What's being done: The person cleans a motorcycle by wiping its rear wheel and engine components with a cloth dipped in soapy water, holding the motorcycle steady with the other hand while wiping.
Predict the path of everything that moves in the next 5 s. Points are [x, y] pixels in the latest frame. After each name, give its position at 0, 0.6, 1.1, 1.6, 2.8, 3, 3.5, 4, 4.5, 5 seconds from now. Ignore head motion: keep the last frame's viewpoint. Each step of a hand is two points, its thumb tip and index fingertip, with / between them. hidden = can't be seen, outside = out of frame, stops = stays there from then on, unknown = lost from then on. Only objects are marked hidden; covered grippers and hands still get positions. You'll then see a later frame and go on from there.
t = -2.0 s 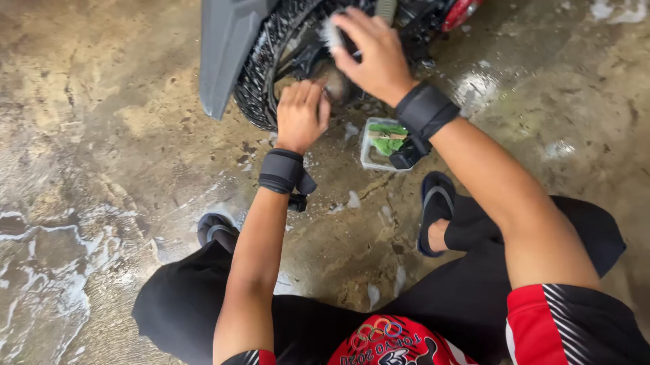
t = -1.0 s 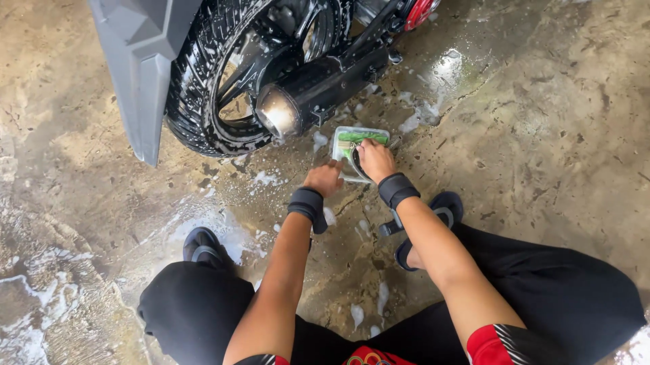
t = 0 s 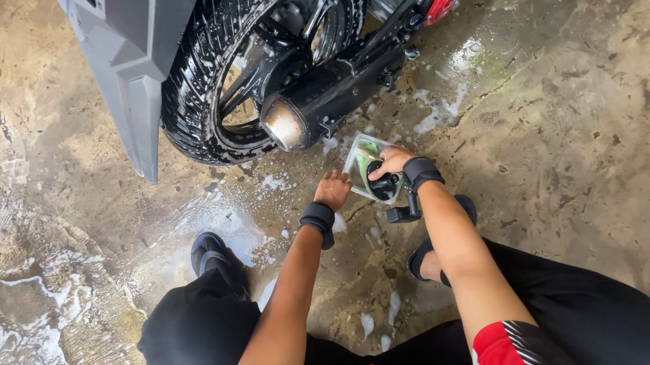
green cleaning cloth: [366, 155] [366, 155] [366, 155] [366, 155] [361, 156] [359, 174] [363, 86] outside outside [200, 55]
black round scrub brush with handle: [381, 180] [371, 171] [379, 173] [412, 123] [405, 122] stops
wooden-handled paintbrush: [369, 154] [367, 150] [376, 151] [429, 96] [468, 114] [468, 114] hidden hidden hidden hidden
clear square plastic tub: [373, 169] [370, 167] [376, 168] [376, 163] [378, 159] [374, 162] [338, 214] stops
left hand: [345, 189]/[347, 188] [347, 184]/[352, 175] [351, 188]/[361, 175] [349, 175]/[353, 162] [347, 187]/[355, 166] [346, 183]/[358, 164] [315, 145]/[319, 132] [218, 125]/[182, 95] [212, 138]/[166, 119] [217, 141]/[169, 105]
right hand: [371, 177]/[378, 169] [367, 171]/[370, 150] [377, 166]/[378, 151] [419, 112]/[424, 105] [375, 173]/[361, 159] [361, 176]/[357, 164] [366, 76]/[367, 72] outside [216, 32]/[198, 13] [202, 53]/[179, 54]

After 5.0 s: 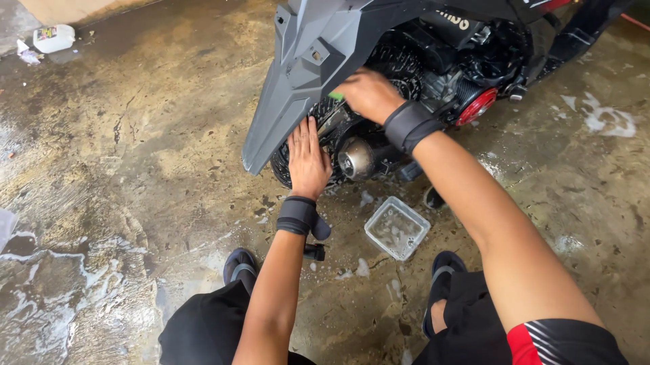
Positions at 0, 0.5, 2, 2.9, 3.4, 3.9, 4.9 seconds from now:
green cleaning cloth: [337, 94] [385, 44] [385, 36] [370, 59] [379, 42] [374, 55] [413, 27]
left hand: [321, 152]/[308, 117] [308, 166]/[283, 139] [306, 163]/[283, 132] [315, 158]/[300, 120] [306, 160]/[282, 130] [318, 151]/[298, 114] [324, 149]/[308, 114]
right hand: [343, 92]/[327, 90] [387, 52]/[393, 25] [378, 55]/[376, 37] [358, 81]/[356, 60] [373, 75]/[359, 50] [354, 77]/[335, 64] [411, 50]/[401, 29]

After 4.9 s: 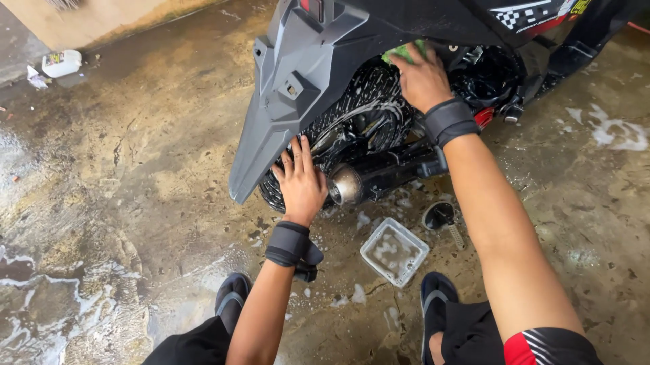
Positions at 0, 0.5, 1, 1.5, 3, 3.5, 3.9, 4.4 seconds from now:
green cleaning cloth: [404, 51] [404, 53] [403, 55] [402, 57] [424, 59] [408, 69] [398, 74] [414, 96]
left hand: [317, 171]/[300, 137] [321, 168]/[300, 134] [319, 166]/[303, 131] [321, 169]/[304, 132] [325, 166]/[310, 128] [326, 167]/[308, 129] [328, 166]/[311, 127] [335, 154]/[325, 116]
right hand: [405, 71]/[395, 51] [387, 66]/[374, 59] [388, 69]/[368, 64] [408, 65]/[401, 46] [417, 58]/[426, 53] [389, 81]/[393, 58] [398, 74]/[397, 65] [415, 87]/[415, 85]

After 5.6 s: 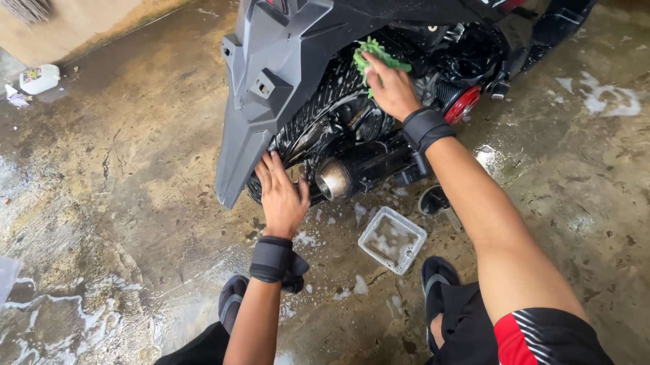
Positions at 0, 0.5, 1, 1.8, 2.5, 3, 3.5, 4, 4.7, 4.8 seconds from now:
green cleaning cloth: [375, 57] [361, 50] [372, 63] [397, 77] [396, 74] [381, 63] [345, 73] [374, 61] [311, 112] [319, 101]
left hand: [301, 177]/[270, 153] [300, 168]/[267, 147] [308, 163]/[278, 135] [327, 141]/[311, 101] [324, 140]/[312, 99] [295, 174]/[273, 142] [282, 201]/[258, 183] [284, 206]/[259, 184] [285, 192]/[261, 173] [289, 189]/[265, 164]
right hand: [368, 71]/[367, 50] [365, 53]/[363, 46] [384, 65]/[379, 60] [395, 89]/[398, 62] [398, 91]/[399, 60] [379, 83]/[372, 46] [338, 109]/[315, 85] [363, 94]/[367, 63] [293, 155]/[278, 132] [300, 145]/[286, 122]

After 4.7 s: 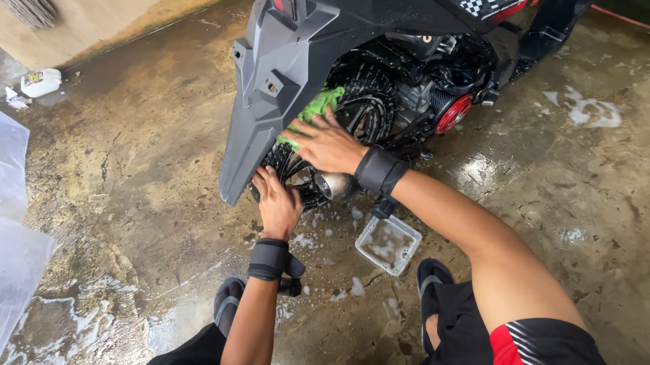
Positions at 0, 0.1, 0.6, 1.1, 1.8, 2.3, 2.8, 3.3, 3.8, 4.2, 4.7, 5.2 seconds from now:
green cleaning cloth: [317, 108] [325, 99] [378, 71] [347, 80] [408, 88] [422, 70] [423, 70] [368, 73] [350, 74] [381, 69] [333, 89] [375, 67]
left hand: [289, 186]/[266, 167] [294, 184]/[271, 159] [291, 179]/[269, 151] [300, 168]/[277, 134] [311, 165]/[303, 133] [320, 158]/[313, 128] [323, 154]/[320, 127] [307, 157]/[313, 130] [306, 158]/[301, 124] [307, 155]/[300, 120] [311, 159]/[287, 125] [306, 159]/[296, 123]
right hand: [299, 149]/[285, 127] [306, 140]/[292, 119] [358, 94]/[363, 62] [322, 116]/[315, 87] [424, 75]/[431, 68] [403, 90]/[425, 50] [399, 89]/[426, 51] [356, 99]/[361, 59] [333, 104]/[318, 72] [360, 77]/[366, 50] [309, 121]/[300, 96] [351, 84]/[359, 52]

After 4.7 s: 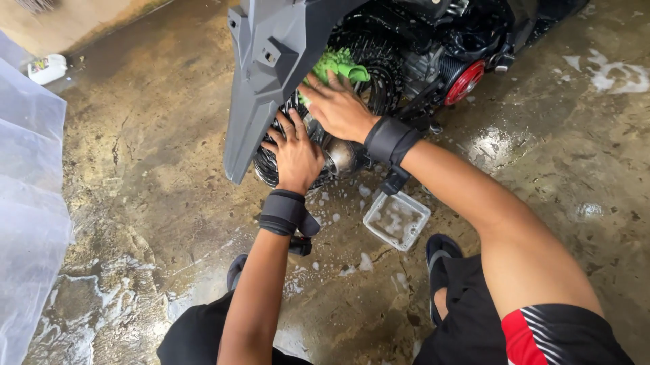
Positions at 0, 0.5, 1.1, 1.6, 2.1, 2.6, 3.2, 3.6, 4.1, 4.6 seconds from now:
green cleaning cloth: [336, 69] [380, 43] [343, 68] [343, 58] [370, 63] [294, 161] [316, 183] [323, 172] [300, 171] [319, 179]
left hand: [315, 144]/[289, 110] [309, 145]/[297, 108] [304, 153]/[279, 118] [287, 161]/[273, 123] [282, 184]/[264, 146] [273, 191]/[260, 159] [266, 199]/[256, 169] [268, 203]/[260, 174] [270, 208]/[262, 179] [263, 188]/[249, 174]
right hand: [312, 104]/[301, 78] [355, 63]/[363, 27] [315, 105]/[302, 88] [322, 98]/[314, 70] [349, 78]/[365, 47] [277, 182]/[289, 158] [308, 196]/[309, 190] [330, 189]/[324, 169] [299, 186]/[298, 175] [319, 184]/[320, 158]

